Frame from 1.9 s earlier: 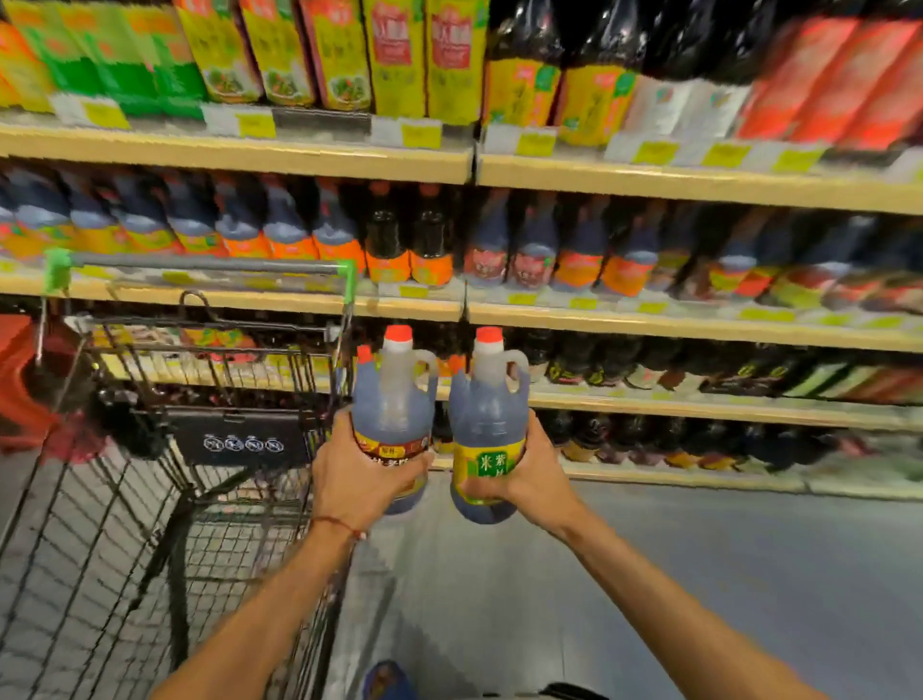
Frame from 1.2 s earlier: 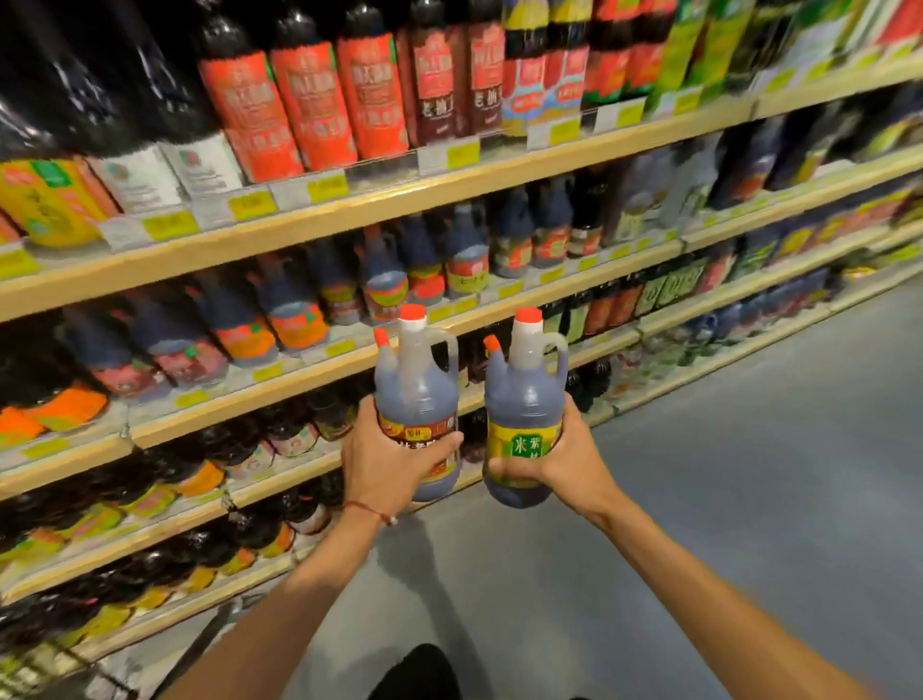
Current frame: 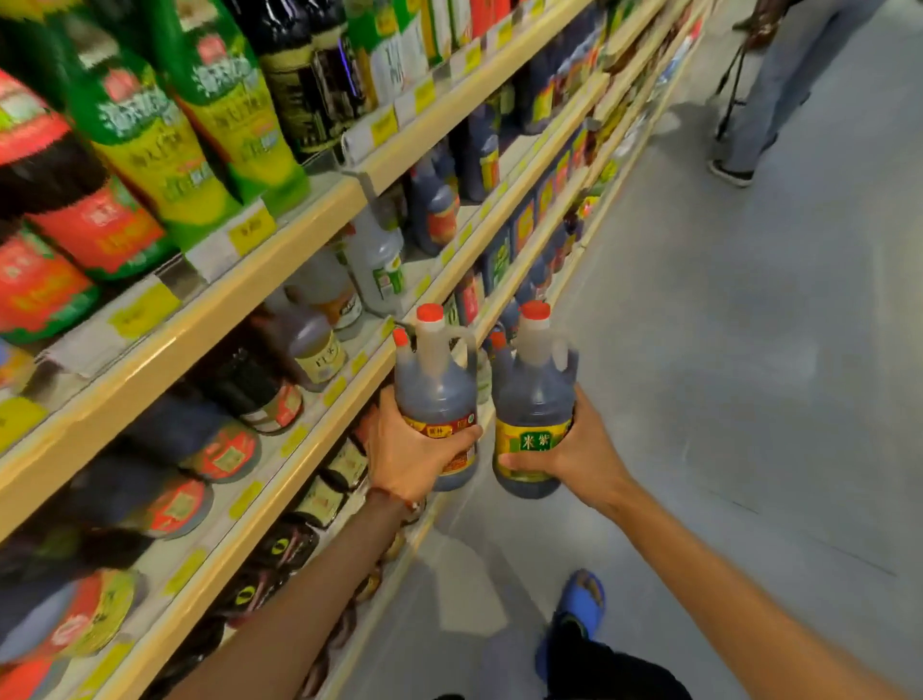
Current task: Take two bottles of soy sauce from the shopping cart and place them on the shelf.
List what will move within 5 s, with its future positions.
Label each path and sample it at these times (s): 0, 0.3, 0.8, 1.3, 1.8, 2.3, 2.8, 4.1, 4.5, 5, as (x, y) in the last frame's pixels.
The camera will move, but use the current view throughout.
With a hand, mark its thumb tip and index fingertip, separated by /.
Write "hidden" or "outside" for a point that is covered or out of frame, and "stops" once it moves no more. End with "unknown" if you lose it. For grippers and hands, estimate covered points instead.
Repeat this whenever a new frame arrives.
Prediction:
dark jug with brown and yellow label: (436, 400) (541, 280) (579, 178) (587, 123) (609, 106) (571, 116) (574, 92) (522, 101) (534, 94) (534, 94)
dark jug with green and yellow label: (532, 404) (623, 273) (652, 161) (645, 104) (645, 87) (609, 83) (602, 75) (580, 74) (592, 69) (599, 78)
left hand: (482, 425)/(420, 383) (577, 304)/(522, 275) (606, 198)/(556, 186) (610, 130)/(564, 136) (622, 116)/(581, 126) (580, 126)/(550, 136) (582, 101)/(549, 109) (534, 112)/(512, 125) (580, 106)/(562, 105) (602, 109)/(581, 105)
right hand: (505, 465)/(533, 388) (598, 332)/(611, 276) (630, 219)/(642, 182) (634, 155)/(629, 131) (641, 135)/(623, 113) (609, 128)/(590, 109) (601, 118)/(581, 96) (579, 114)/(558, 89) (593, 110)/(570, 94) (603, 115)/(575, 104)

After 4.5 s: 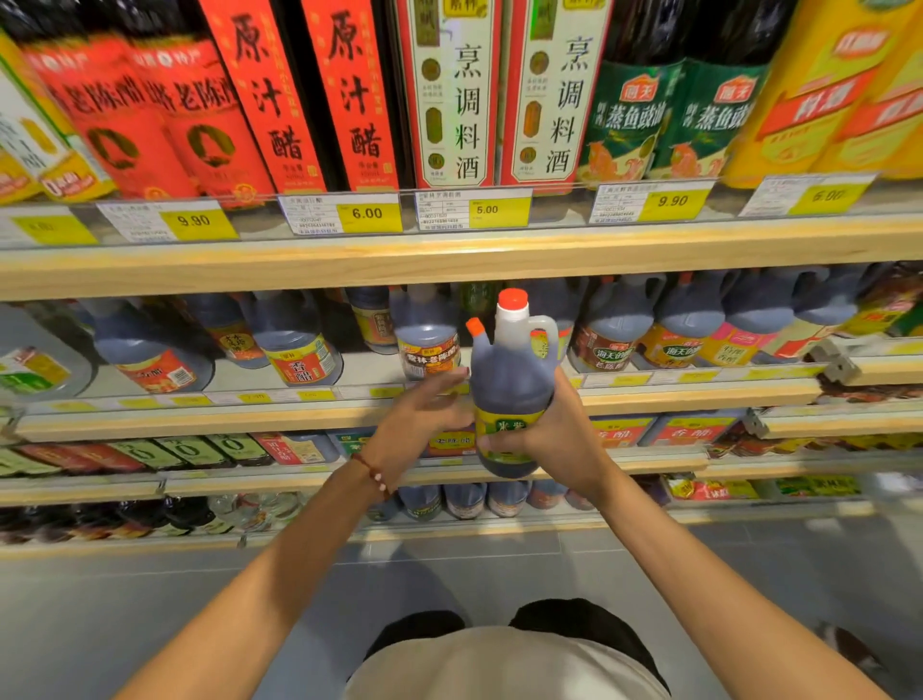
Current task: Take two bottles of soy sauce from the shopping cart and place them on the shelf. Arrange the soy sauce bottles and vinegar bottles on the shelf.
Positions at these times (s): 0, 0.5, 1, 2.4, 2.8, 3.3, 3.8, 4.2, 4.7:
dark jug with green and yellow label: (511, 387) (502, 416) (503, 371) (484, 322) (486, 321) (477, 321) stops
left hand: (471, 415)/(470, 381) (495, 459)/(485, 414) (476, 395)/(465, 360) (476, 344)/(465, 335) (477, 348)/(462, 336) (466, 344)/(451, 363) (511, 356)/(511, 324) (534, 323)/(525, 298) (551, 299)/(532, 258)
right hand: (486, 442)/(504, 379) (507, 466)/(505, 400) (518, 392)/(528, 353) (498, 372)/(502, 343) (491, 374)/(496, 345) (484, 357)/(507, 332) (542, 360)/(567, 336) (543, 358)/(571, 329) (539, 348)/(577, 317)

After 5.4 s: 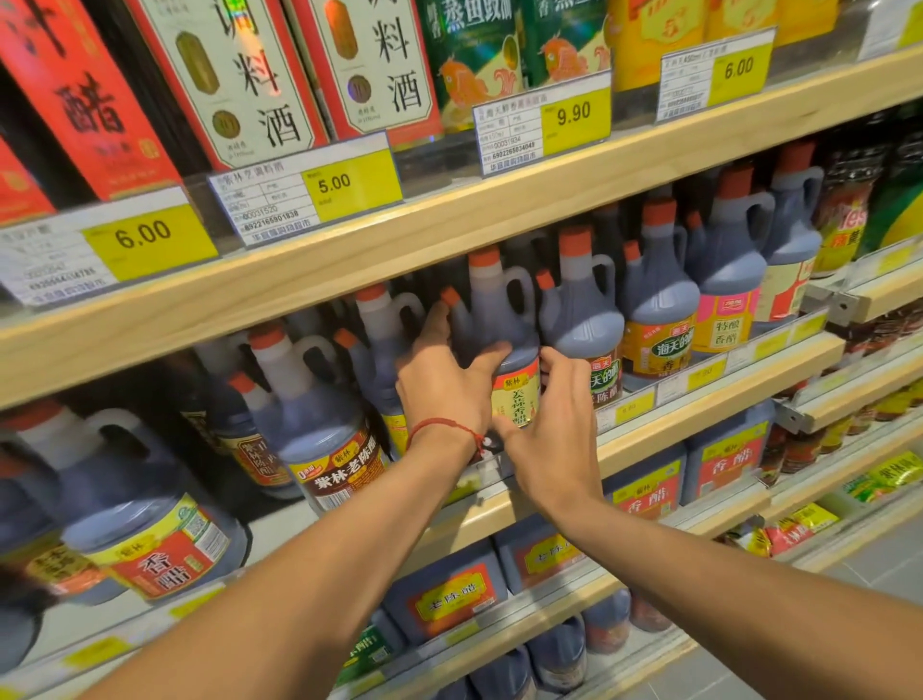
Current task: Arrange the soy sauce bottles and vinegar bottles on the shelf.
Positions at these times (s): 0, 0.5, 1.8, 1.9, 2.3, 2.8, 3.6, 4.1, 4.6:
dark jug with green and yellow label: (387, 372) (387, 372) (409, 383) (411, 381) (413, 383) (412, 386) (406, 380) stops
dark jug with yellow and orange panel label: (242, 430) (242, 430) (242, 430) (242, 430) (242, 430) (242, 430) (242, 430) (242, 430) (224, 414)
left hand: (506, 336)/(442, 294) (437, 358)/(422, 336) unknown
right hand: (488, 419)/(537, 354) (487, 434)/(508, 383) (398, 444)/(453, 392) (400, 443)/(454, 390) (408, 445)/(453, 393) (413, 454)/(442, 408) (304, 497)/(371, 436) (308, 494)/(371, 439) (276, 514)/(276, 467)

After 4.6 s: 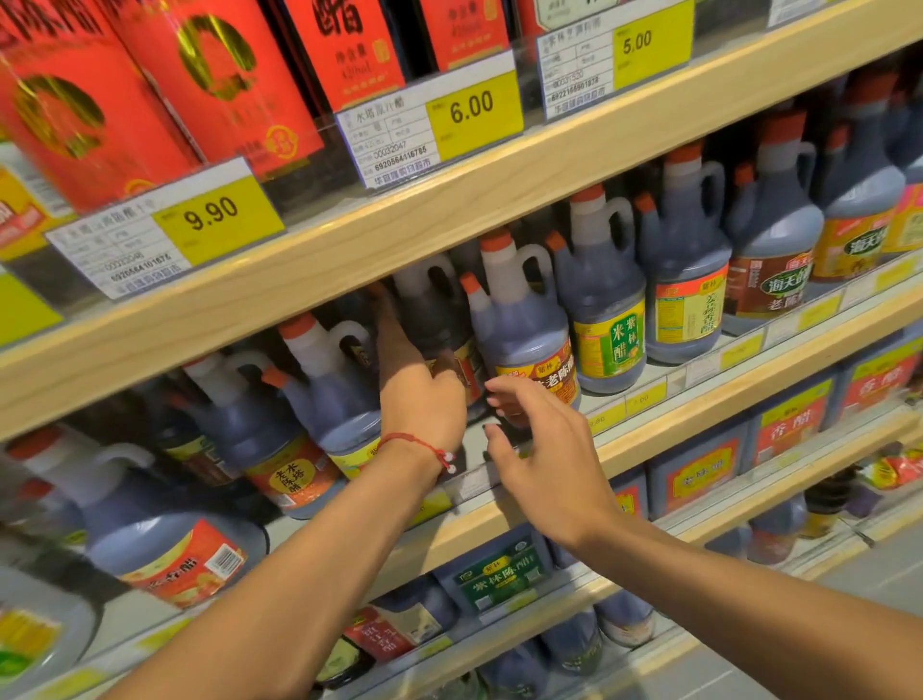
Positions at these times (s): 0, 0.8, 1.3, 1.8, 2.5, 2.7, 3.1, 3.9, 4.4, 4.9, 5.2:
dark jug with yellow and orange panel label: (440, 332) (440, 347) (433, 369) (427, 379) (438, 374) (440, 374) (439, 375) (431, 374) stops
left hand: (448, 354)/(386, 293) (386, 333)/(392, 345) unknown
right hand: (491, 425)/(485, 382) (467, 430)/(481, 364) (444, 456)/(478, 378) (426, 453)/(478, 383) (435, 449)/(484, 387) (434, 449)/(484, 388) (443, 445)/(484, 392) (332, 503)/(382, 426) (350, 494)/(395, 430) (340, 510)/(354, 465) (287, 536)/(300, 467)

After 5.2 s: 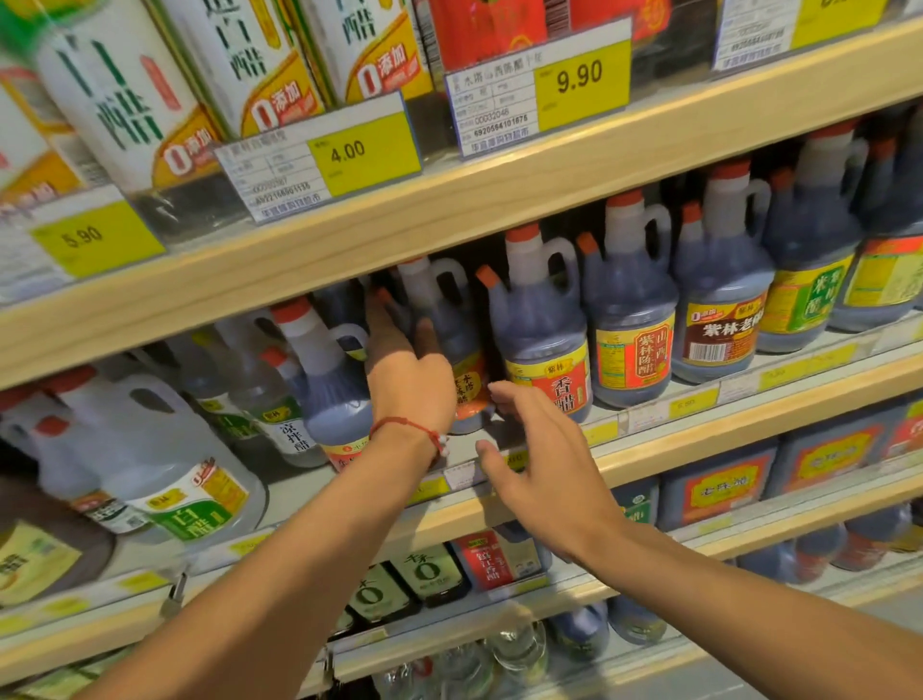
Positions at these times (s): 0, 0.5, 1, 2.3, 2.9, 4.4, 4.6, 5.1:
dark jug with orange label and yellow circle: (447, 346) (448, 342) (443, 356) (455, 363) (459, 358) hidden hidden (453, 365)
left hand: (423, 315)/(384, 288) (442, 321)/(399, 307) (402, 344)/(394, 333) (414, 339)/(412, 325) (414, 342)/(408, 322) unknown
right hand: (480, 438)/(489, 377) (441, 438)/(475, 386) (449, 439)/(476, 378) (437, 425)/(492, 391) (445, 424)/(492, 386) (529, 384)/(578, 353) (540, 388)/(579, 354) (454, 425)/(502, 373)

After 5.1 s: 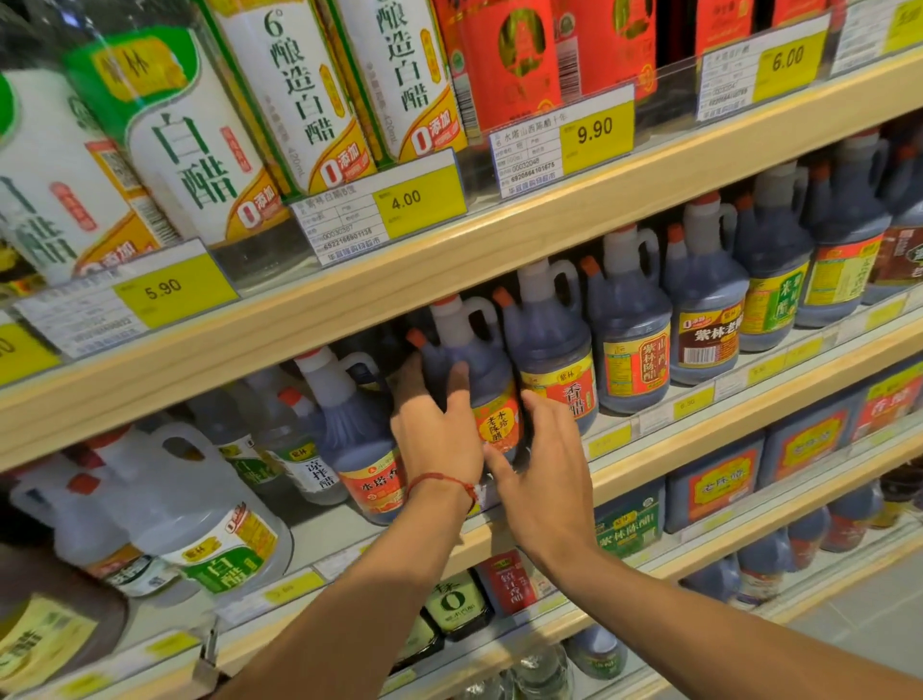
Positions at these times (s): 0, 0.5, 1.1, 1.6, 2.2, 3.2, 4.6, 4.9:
dark jug with orange-red label: (361, 440) (361, 440) (361, 440) (361, 440) (371, 427) (396, 417) stops
clear jug with white and green label: (297, 440) (297, 440) (297, 440) (297, 440) (297, 440) (297, 440) (307, 422) (308, 430)
left hand: (454, 361)/(417, 347) (429, 372)/(417, 353) (427, 368)/(417, 348) (425, 407)/(422, 388) (344, 420)/(321, 399) (368, 407)/(344, 383) unknown
right hand: (481, 445)/(520, 391) (471, 443)/(517, 401) (468, 442)/(516, 403) (485, 459)/(505, 418) (356, 501)/(415, 428) (387, 485)/(438, 442) (299, 502)/(325, 483) (299, 499)/(328, 480)

